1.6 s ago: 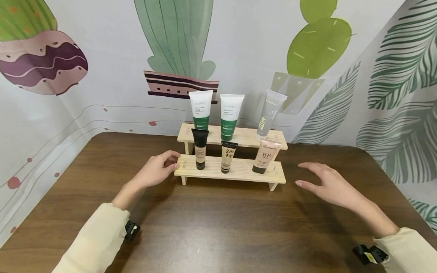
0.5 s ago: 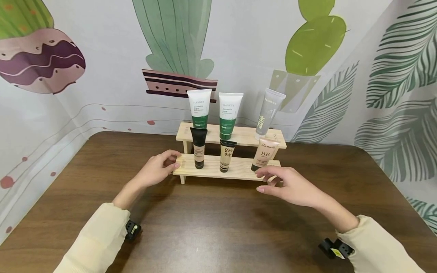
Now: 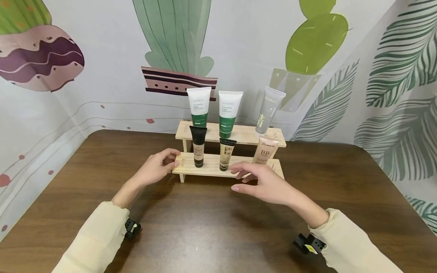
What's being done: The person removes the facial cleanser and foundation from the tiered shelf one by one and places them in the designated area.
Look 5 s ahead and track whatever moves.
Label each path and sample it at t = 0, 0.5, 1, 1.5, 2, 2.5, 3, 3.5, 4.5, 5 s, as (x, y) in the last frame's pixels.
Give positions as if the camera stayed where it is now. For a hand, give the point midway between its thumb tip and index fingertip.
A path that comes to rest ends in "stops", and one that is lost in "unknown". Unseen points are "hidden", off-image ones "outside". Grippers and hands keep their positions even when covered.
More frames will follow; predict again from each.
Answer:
black and beige foundation tube: (198, 146) (198, 146) (198, 146) (198, 146) (198, 146) (197, 149) (195, 155) (201, 163) (247, 177) (282, 175)
right hand: (232, 179) (210, 174) (203, 166) (201, 162) (198, 157) (197, 156) (196, 162) (201, 173) (250, 189) (282, 186)

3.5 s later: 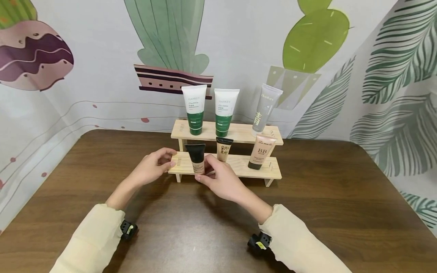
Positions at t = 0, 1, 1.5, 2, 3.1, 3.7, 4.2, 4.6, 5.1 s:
black and beige foundation tube: (197, 162) (244, 176) (280, 173) (300, 157) (293, 151) (292, 152) (291, 154) stops
right hand: (198, 173) (248, 188) (280, 185) (299, 168) (294, 160) (294, 160) (294, 159) (295, 158) (296, 163)

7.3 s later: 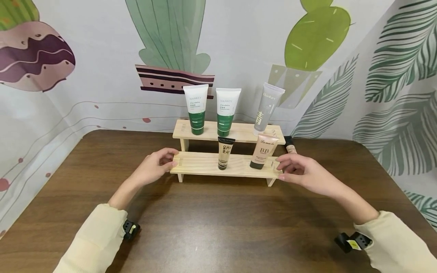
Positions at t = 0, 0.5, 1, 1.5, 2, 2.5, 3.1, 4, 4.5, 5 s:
small tan foundation tube with black lettering: (224, 153) (224, 153) (224, 153) (224, 153) (225, 153) (225, 154) (225, 155) (229, 163) (235, 167) (242, 171)
right hand: (279, 171) (253, 178) (237, 172) (229, 164) (226, 162) (225, 161) (226, 164) (233, 173) (238, 177) (245, 179)

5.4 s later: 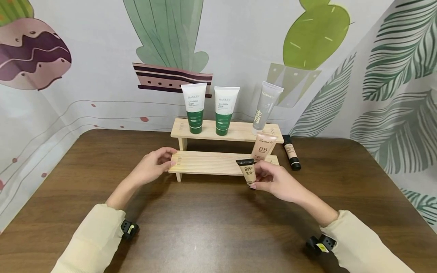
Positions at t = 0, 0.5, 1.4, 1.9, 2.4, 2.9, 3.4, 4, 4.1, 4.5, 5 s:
small tan foundation tube with black lettering: (249, 174) (258, 173) (280, 169) (291, 167) (304, 162) (312, 159) (313, 158) (309, 160) stops

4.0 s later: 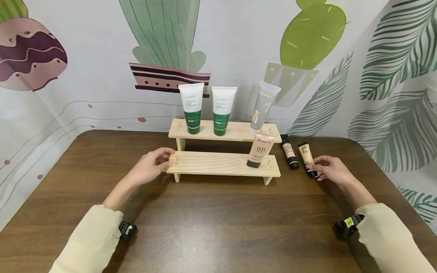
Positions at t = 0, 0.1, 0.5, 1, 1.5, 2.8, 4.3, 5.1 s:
small tan foundation tube with black lettering: (307, 159) (307, 159) (306, 160) (308, 160) (305, 158) (300, 155) (297, 152) (297, 152)
right hand: (312, 165) (312, 165) (312, 164) (314, 164) (311, 162) (306, 160) (308, 159) (281, 160)

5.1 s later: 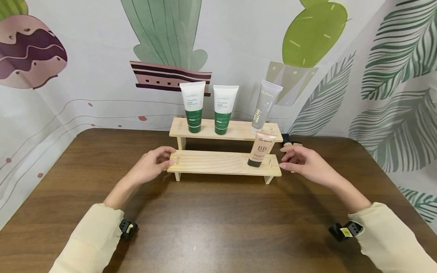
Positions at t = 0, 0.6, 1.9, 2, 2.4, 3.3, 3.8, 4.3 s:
pink BB cream tube: (261, 149) (261, 149) (261, 151) (261, 151) (264, 154) (277, 155) (283, 154) (290, 153)
right hand: (282, 159) (265, 163) (260, 159) (260, 159) (264, 163) (277, 165) (284, 166) (293, 165)

